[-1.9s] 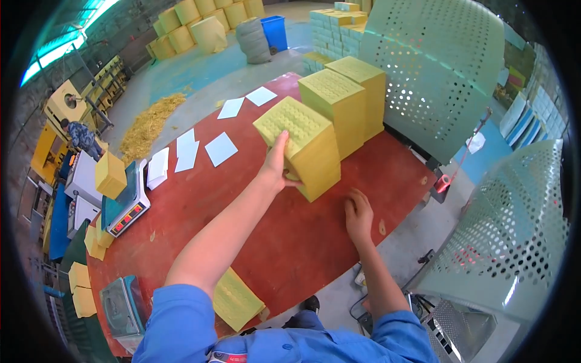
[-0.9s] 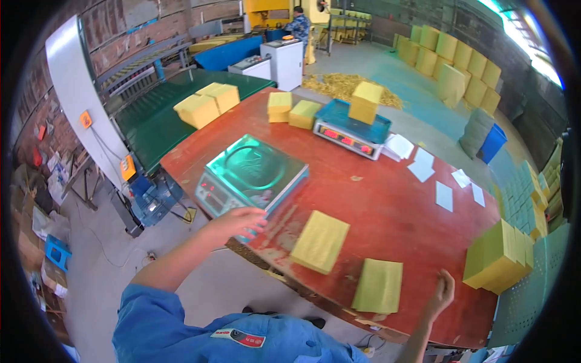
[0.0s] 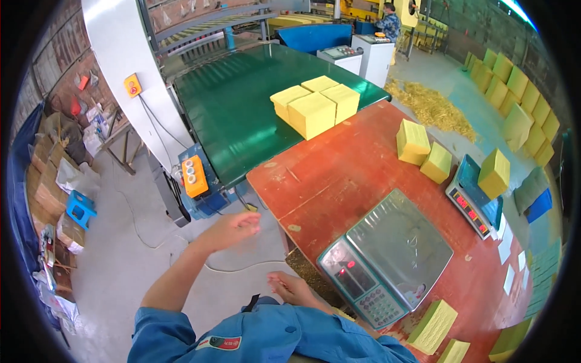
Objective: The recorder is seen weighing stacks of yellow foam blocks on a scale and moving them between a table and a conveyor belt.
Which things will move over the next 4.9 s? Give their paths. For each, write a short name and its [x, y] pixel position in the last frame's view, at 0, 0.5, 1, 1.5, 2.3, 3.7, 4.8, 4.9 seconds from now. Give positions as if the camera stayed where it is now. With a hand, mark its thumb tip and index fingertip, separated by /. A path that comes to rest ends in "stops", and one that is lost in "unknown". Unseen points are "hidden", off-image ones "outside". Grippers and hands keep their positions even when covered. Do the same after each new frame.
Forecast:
embossed yellow paper block: [312, 115] [312, 115] [317, 121] [316, 127] [316, 131] [311, 209] [281, 219] [283, 215]
left hand: [258, 232]/[260, 219] [313, 109]/[303, 99] [326, 117]/[320, 101] [326, 112]/[317, 107] [328, 119]/[327, 123] [314, 216]/[318, 184] [276, 191]/[290, 193] [275, 182]/[293, 195]
right hand: [271, 284]/[269, 276] [292, 232]/[298, 217] [298, 233]/[304, 220] [299, 234]/[303, 221] [297, 231]/[301, 222] [293, 256]/[293, 250] [277, 250]/[282, 240] [284, 253]/[290, 241]

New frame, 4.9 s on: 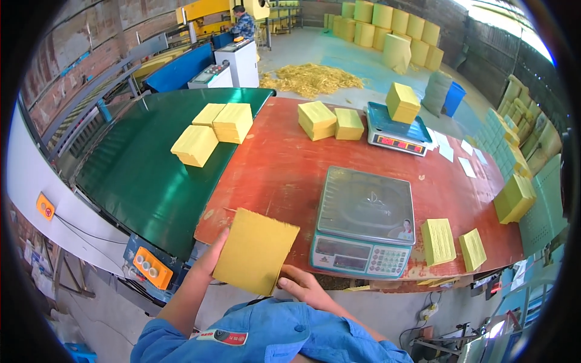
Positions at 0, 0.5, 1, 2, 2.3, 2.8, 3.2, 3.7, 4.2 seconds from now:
embossed yellow paper block: [255, 251] [385, 193] [372, 195] [366, 195] stops
left hand: [226, 228]/[247, 228] [367, 186]/[378, 180] [329, 200]/[342, 205] [309, 221]/[312, 219] [306, 224]/[309, 221] [341, 214]/[340, 195] [368, 218]/[376, 194] [360, 217]/[369, 203] [320, 186]/[326, 192]
right hand: [280, 280]/[275, 267] [407, 215]/[405, 194] [390, 204]/[389, 186] [418, 281]/[415, 274] [418, 273]/[414, 266] [421, 269]/[417, 263] [418, 274]/[414, 268] [413, 275]/[410, 269] [410, 261]/[412, 249]

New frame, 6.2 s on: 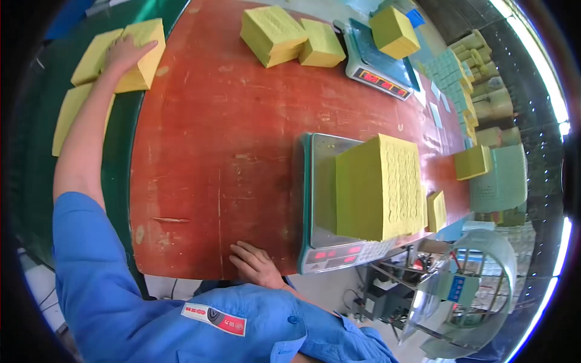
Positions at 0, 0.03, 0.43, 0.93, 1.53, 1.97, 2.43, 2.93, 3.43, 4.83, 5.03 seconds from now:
embossed yellow paper block: [141, 56] [140, 55] [156, 71] [283, 239] [226, 224] [268, 278] [241, 288] [245, 302] [376, 358] [434, 195] [432, 191]
left hand: [145, 46]/[120, 37] [152, 46]/[126, 34] [160, 71]/[144, 46] [192, 248]/[226, 207] [202, 192]/[156, 178] [229, 261]/[192, 230] [213, 281]/[213, 262] [218, 301]/[218, 274] outside/[246, 315] [458, 167]/[397, 142] [445, 163]/[388, 136]
right hand: [241, 269]/[231, 256] [243, 268]/[233, 256] [243, 268]/[234, 260] [240, 281]/[229, 272] [296, 304]/[281, 295] [291, 298]/[288, 280] [257, 274]/[256, 239] [276, 284]/[269, 259] [372, 298]/[350, 256] [421, 166]/[407, 155] [418, 167]/[403, 152]

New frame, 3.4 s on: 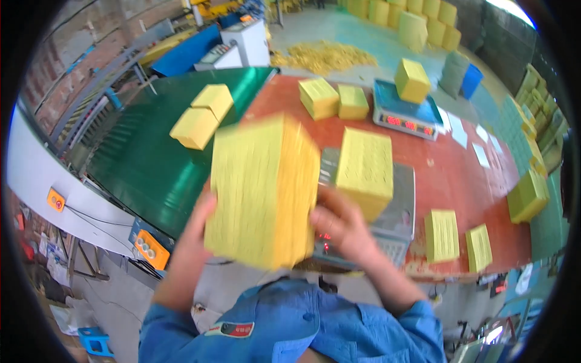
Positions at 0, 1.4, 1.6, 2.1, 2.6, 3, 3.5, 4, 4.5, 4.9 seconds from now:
embossed yellow paper block: [263, 192] [376, 147] [373, 145] [370, 145] [366, 154] stops
left hand: [207, 192]/[231, 176] [358, 107]/[356, 127] [346, 107]/[349, 124] [335, 144]/[342, 143] [253, 212]/[244, 195] unknown
right hand: [311, 212]/[309, 186] [401, 156]/[390, 151] [399, 157]/[388, 151] [404, 163]/[391, 152] [427, 253]/[423, 248] [421, 255]/[419, 250] [421, 254]/[419, 249] [416, 258]/[413, 254] [413, 258]/[412, 254] [424, 246]/[420, 240]

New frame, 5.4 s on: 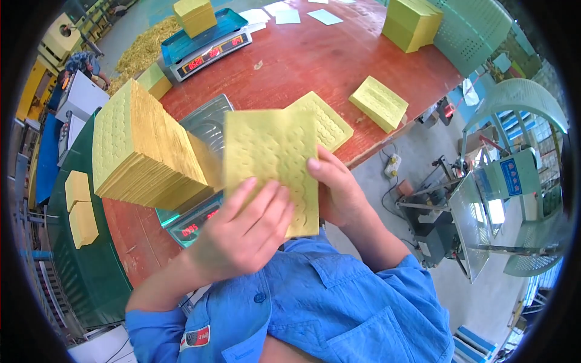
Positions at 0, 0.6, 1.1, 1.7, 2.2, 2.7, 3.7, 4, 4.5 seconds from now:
thin bundle of yellow sheets: [271, 172] [401, 125] [355, 90] [368, 103] [427, 98] [416, 141] [407, 137] [389, 119] [405, 101]
left hand: [281, 233]/[284, 208] [295, 143]/[288, 137] [291, 148]/[285, 142] [315, 159]/[315, 153] [347, 145]/[348, 143] [378, 99]/[357, 81] [378, 167]/[370, 131] [372, 145]/[369, 121] [342, 153]/[338, 123]
right hand: [312, 158]/[283, 138] [413, 128]/[411, 116] [372, 83]/[363, 72] [378, 101]/[365, 100] [437, 102]/[427, 98] [427, 144]/[418, 138] [418, 140]/[408, 129] [401, 116]/[395, 110] [418, 99]/[406, 93]

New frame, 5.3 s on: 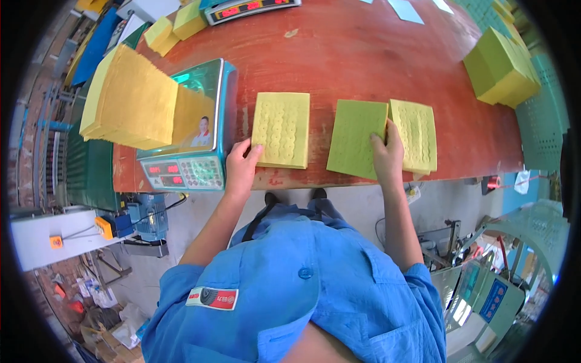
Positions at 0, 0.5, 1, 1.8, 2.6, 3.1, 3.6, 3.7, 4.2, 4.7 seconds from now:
thin bundle of yellow sheets: [358, 139] [354, 135] [382, 133] [382, 136] [372, 134] [347, 140] [336, 143] stops
thin bundle of yellow sheets: hidden hidden hidden hidden hidden hidden hidden hidden [92, 95] [129, 139]
left hand: [258, 146]/[257, 139] [279, 154]/[274, 144] [295, 189]/[295, 167] [330, 170]/[342, 147] [242, 188]/[234, 166] [97, 123]/[95, 104] [102, 121]/[98, 112] [101, 122]/[97, 114] [98, 115]/[94, 113] [139, 190]/[134, 187]
right hand: [374, 136]/[381, 119] [369, 138]/[362, 128] [389, 134]/[381, 126] [396, 129]/[393, 115] [391, 131]/[395, 110] [362, 139]/[368, 114] [322, 168]/[325, 144] [314, 167]/[316, 143] [277, 163]/[274, 137] [144, 159]/[151, 122]

